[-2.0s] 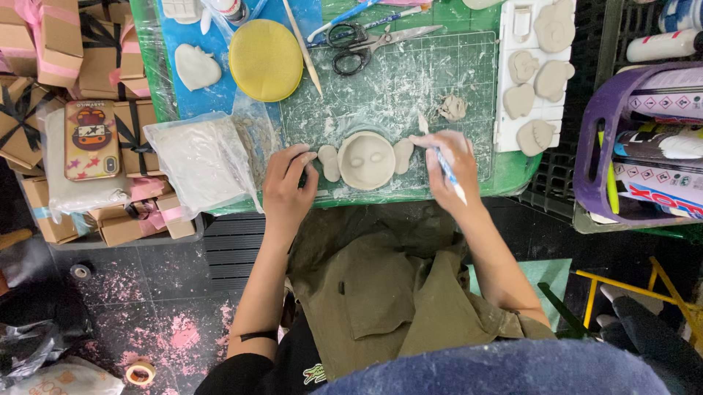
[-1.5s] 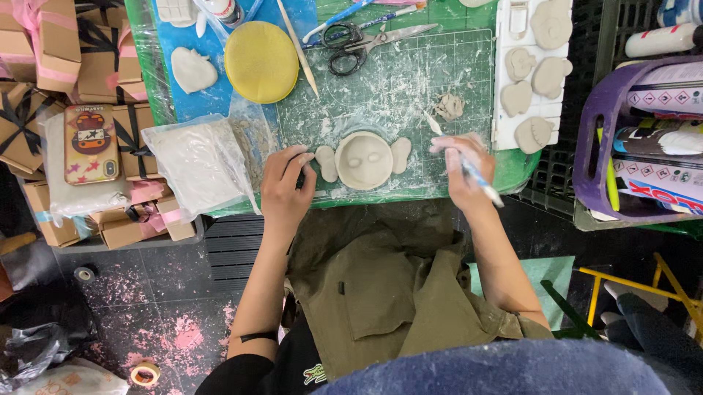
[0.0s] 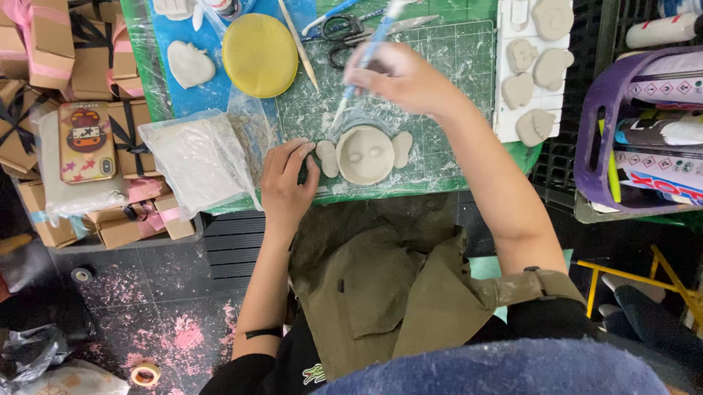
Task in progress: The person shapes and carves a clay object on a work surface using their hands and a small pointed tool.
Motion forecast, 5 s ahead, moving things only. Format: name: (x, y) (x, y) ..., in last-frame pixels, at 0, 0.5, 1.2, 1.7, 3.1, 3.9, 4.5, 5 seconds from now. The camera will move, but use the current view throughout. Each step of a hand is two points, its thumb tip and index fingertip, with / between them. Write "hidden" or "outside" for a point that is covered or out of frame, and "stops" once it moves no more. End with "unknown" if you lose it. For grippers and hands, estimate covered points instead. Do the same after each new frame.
blue sculpting tool with white tips: (366, 59) (271, 83) (282, 102) (288, 93) (459, 92) (490, 126) (481, 98) (314, 84)
left hand: (309, 156)/(310, 145) (309, 156)/(310, 146) (310, 158)/(309, 148) (307, 145)/(300, 132) (302, 143)/(302, 140) (318, 143)/(311, 145) (311, 149)/(308, 145) (318, 150)/(317, 134)
right hand: (351, 78)/(349, 76) (282, 106)/(293, 99) (295, 117)/(300, 115) (295, 116)/(299, 113) (427, 104)/(438, 97) (454, 127)/(462, 119) (464, 99)/(463, 97) (317, 108)/(321, 97)

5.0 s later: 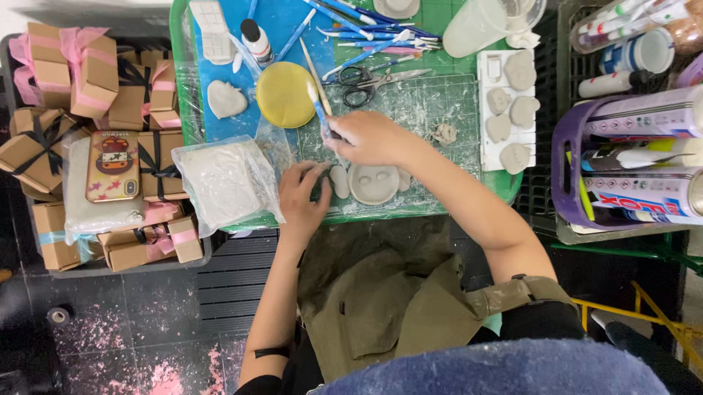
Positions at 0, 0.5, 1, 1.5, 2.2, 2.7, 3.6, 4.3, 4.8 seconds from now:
blue sculpting tool with white tips: (324, 123) (323, 128) (324, 129) (324, 130) (320, 137) (311, 140) (322, 128) (329, 124) (328, 124)
right hand: (326, 143)/(329, 134) (327, 149)/(329, 138) (327, 151)/(330, 141) (327, 152)/(328, 144) (327, 153)/(327, 150) (322, 158)/(323, 152) (328, 150)/(336, 142) (332, 145)/(329, 144) (332, 146)/(328, 143)

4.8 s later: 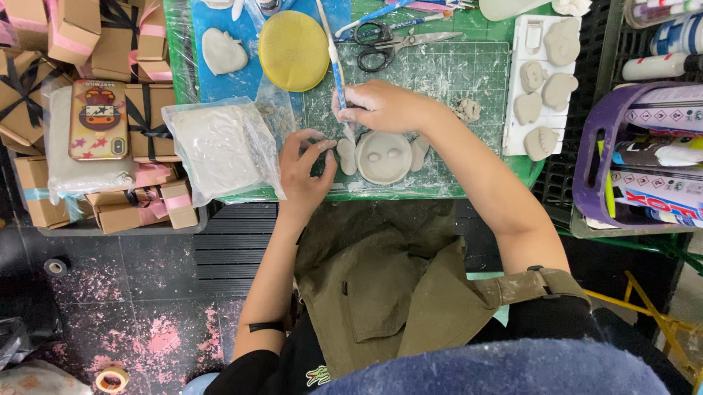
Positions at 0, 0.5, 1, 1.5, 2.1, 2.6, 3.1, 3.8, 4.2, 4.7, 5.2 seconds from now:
blue sculpting tool with white tips: (341, 91) (338, 93) (324, 101) (439, 73) (568, 76) (551, 66) (431, 60) (344, 79) (339, 88) (332, 89) (325, 89)
left hand: (330, 153)/(332, 143) (330, 154)/(331, 142) (329, 154)/(331, 142) (394, 149)/(383, 105) (434, 97)/(432, 92) (466, 96)/(470, 88) (336, 141)/(342, 117) (324, 157)/(328, 133) stops
right hand: (342, 116)/(338, 113) (342, 118)/(339, 116) (336, 126)/(334, 111) (416, 94)/(416, 93) (532, 72)/(534, 77) (513, 72)/(512, 72) (411, 83)/(409, 80) (345, 105)/(343, 99) (339, 114)/(337, 111) (336, 117)/(334, 115) (333, 111)/(331, 111)

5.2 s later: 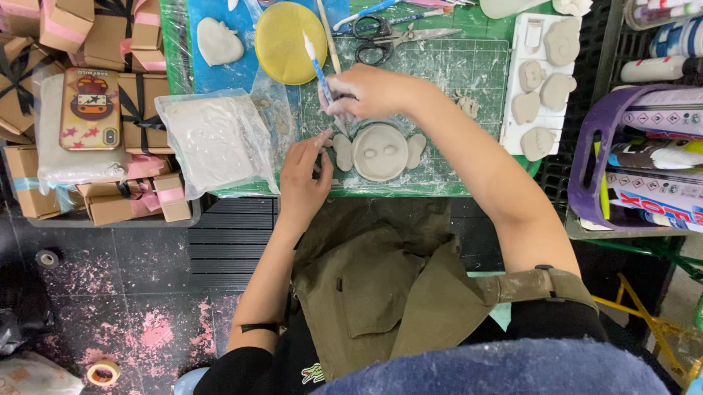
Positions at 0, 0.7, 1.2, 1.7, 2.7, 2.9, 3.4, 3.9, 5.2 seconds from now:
blue sculpting tool with white tips: (325, 87) (400, 51) (396, 104) (398, 104) (394, 53) (354, 50) (339, 78) (323, 91) (373, 50)
left hand: (324, 155)/(330, 131) (340, 155)/(343, 134) (343, 152)/(344, 131) (341, 153)/(346, 129) (327, 152)/(328, 133) (326, 154)/(321, 129) (327, 156)/(327, 128) (330, 155)/(331, 137) (326, 144)/(328, 121)
right hand: (332, 110)/(331, 109) (387, 74)/(387, 70) (367, 116)/(376, 111) (379, 113)/(381, 110) (376, 69)/(388, 53) (350, 77)/(352, 59) (336, 102)/(338, 87) (328, 109)/(323, 107) (366, 71)/(365, 59)

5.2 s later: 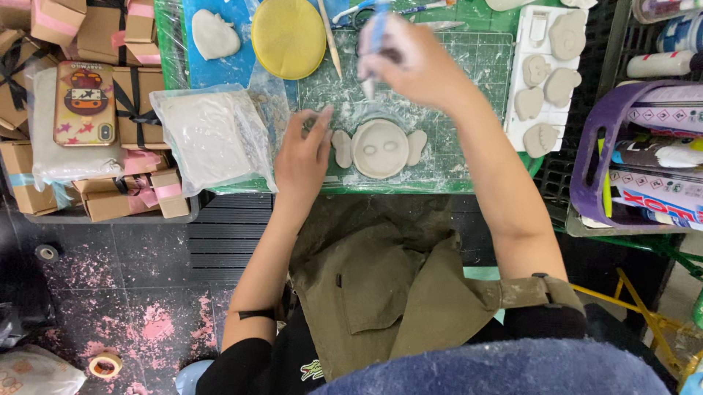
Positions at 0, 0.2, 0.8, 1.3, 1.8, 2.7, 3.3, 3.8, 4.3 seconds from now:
blue sculpting tool with white tips: (376, 38) (481, 68) (572, 184) (551, 160) (503, 143) (501, 144) (503, 147) (505, 145) (461, 145)
left hand: (327, 137)/(329, 113) (327, 124)/(321, 121) (505, 122)/(502, 113) (375, 136)/(384, 120) (330, 149)/(339, 127) (325, 160)/(338, 131) (317, 163)/(333, 132) (318, 161)/(326, 123) (334, 171)/(311, 129)
right hand: (369, 61)/(367, 48) (459, 81)/(468, 69) (551, 176)/(565, 175) (539, 154)/(542, 150) (487, 140)/(486, 136) (485, 143)/(484, 139) (487, 146)/(485, 141) (487, 145)/(487, 141) (450, 149)/(445, 145)

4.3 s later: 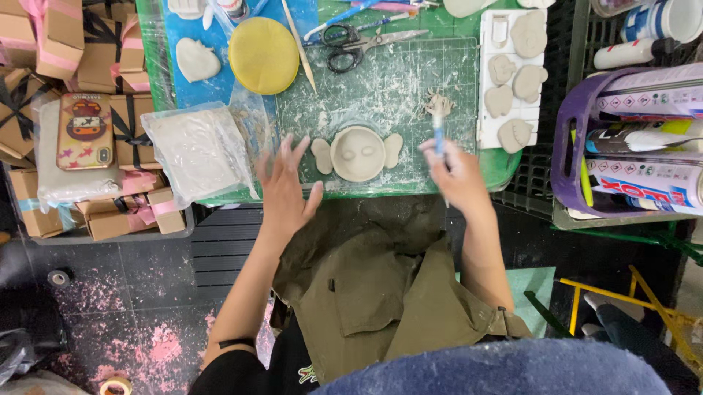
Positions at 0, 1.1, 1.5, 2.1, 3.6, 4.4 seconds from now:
blue sculpting tool with white tips: (440, 148) (422, 149) (427, 147) (450, 113) (278, 123) (295, 83)
left hand: (319, 181)/(292, 143) (307, 176)/(312, 153) (304, 168)/(315, 146) (302, 168)/(305, 143) (303, 172)/(306, 157) (303, 170)/(305, 157)
right hand: (430, 152)/(425, 149) (412, 155)/(409, 136) (416, 152)/(413, 137) (435, 118)/(423, 108) (281, 135)/(276, 117) (296, 100)/(293, 93)

